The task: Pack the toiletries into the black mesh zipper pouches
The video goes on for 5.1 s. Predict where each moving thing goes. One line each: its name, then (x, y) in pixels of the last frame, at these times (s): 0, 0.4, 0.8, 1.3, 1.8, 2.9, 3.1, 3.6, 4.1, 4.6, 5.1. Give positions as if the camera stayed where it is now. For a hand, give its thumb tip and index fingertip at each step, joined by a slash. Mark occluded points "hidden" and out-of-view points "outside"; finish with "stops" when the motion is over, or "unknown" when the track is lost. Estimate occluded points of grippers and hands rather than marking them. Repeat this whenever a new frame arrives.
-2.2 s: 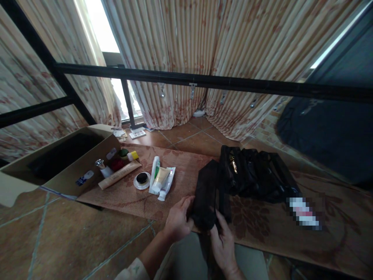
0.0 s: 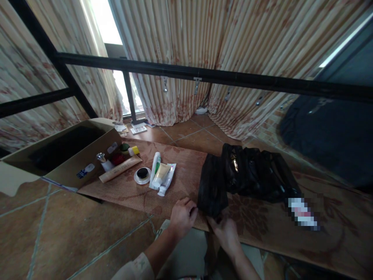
small round jar with black lid: (142, 173) (142, 173) (142, 173) (142, 174) (140, 176) (202, 209) (201, 210) (207, 212) (201, 216) (202, 216) (184, 191)
left hand: (195, 209)/(196, 210) (190, 208)/(194, 210) (160, 193)/(162, 190) (148, 177)/(141, 164) (149, 176)/(142, 170) (197, 203)/(214, 209) (194, 203)/(212, 209) (216, 224)/(205, 199) (213, 226)/(206, 205) (209, 224)/(207, 206) (192, 196)/(186, 185)
right hand: (210, 216)/(213, 219) (210, 215)/(214, 216) (210, 215)/(214, 216) (211, 215)/(213, 215) (211, 214)/(213, 214) (211, 214)/(212, 209) stops

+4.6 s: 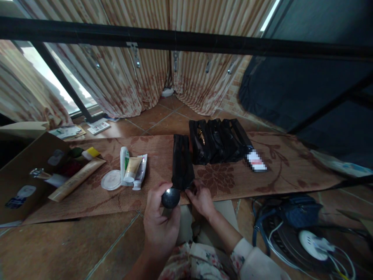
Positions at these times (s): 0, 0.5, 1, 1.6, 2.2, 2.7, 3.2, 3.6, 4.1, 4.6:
small round jar with black lid: (171, 198) (156, 180) (159, 182) stops
left hand: (178, 202)/(173, 186) (164, 182)/(157, 173) (165, 184)/(158, 173) stops

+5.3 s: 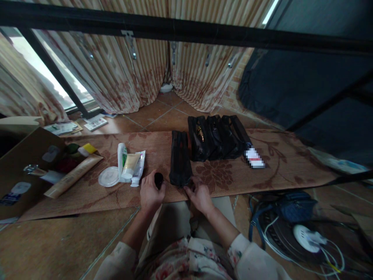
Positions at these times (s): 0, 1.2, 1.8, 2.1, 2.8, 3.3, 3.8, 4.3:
small round jar with black lid: (159, 180) (148, 178) (152, 183) (153, 183) (155, 182) stops
left hand: (164, 182)/(157, 170) (154, 180)/(149, 170) (159, 185)/(156, 178) (158, 187)/(157, 177) (161, 184)/(157, 174) (159, 184)/(151, 171) stops

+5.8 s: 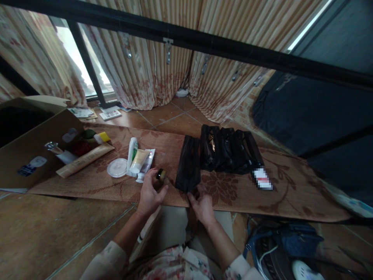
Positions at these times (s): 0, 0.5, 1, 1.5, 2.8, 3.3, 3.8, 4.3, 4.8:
small round jar with black lid: (160, 177) (161, 175) (166, 163) hidden hidden hidden hidden hidden hidden
left hand: (166, 186)/(158, 171) (165, 185)/(162, 181) (163, 181)/(158, 170) (171, 168)/(170, 156) (164, 186)/(164, 180) (168, 172)/(169, 163) (167, 174)/(169, 167) (166, 179)/(168, 170) (167, 178)/(168, 173)

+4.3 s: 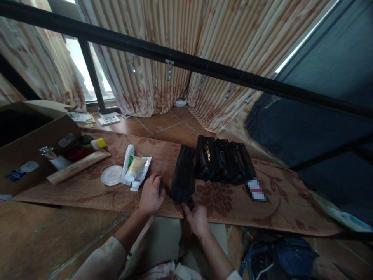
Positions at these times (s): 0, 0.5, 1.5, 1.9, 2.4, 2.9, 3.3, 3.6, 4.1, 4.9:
small round jar with black lid: hidden hidden (160, 188) (159, 190) (160, 189) (159, 190) (158, 190) (159, 190) (159, 190) (192, 163)
left hand: (161, 188)/(164, 179) (162, 187)/(164, 182) (160, 192)/(164, 176) (157, 196)/(163, 179) (164, 193)/(163, 179) (164, 193)/(161, 183) (165, 193)/(160, 183) (163, 195)/(161, 183) (163, 193)/(161, 182) (186, 167)/(194, 162)

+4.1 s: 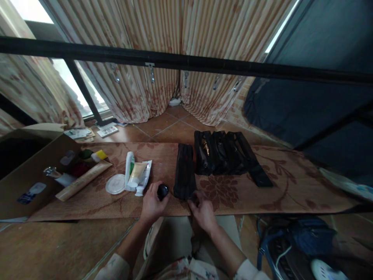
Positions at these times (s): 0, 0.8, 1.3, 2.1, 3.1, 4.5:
small round jar with black lid: (163, 191) (190, 160) hidden hidden hidden hidden
white tube with purple print: (145, 178) (145, 178) (145, 178) (145, 178) (146, 177) (159, 178)
left hand: (167, 194)/(164, 183) (185, 166)/(192, 159) (188, 161)/(190, 165) (175, 171)/(178, 162) (139, 198)/(137, 192) (161, 197)/(163, 189)

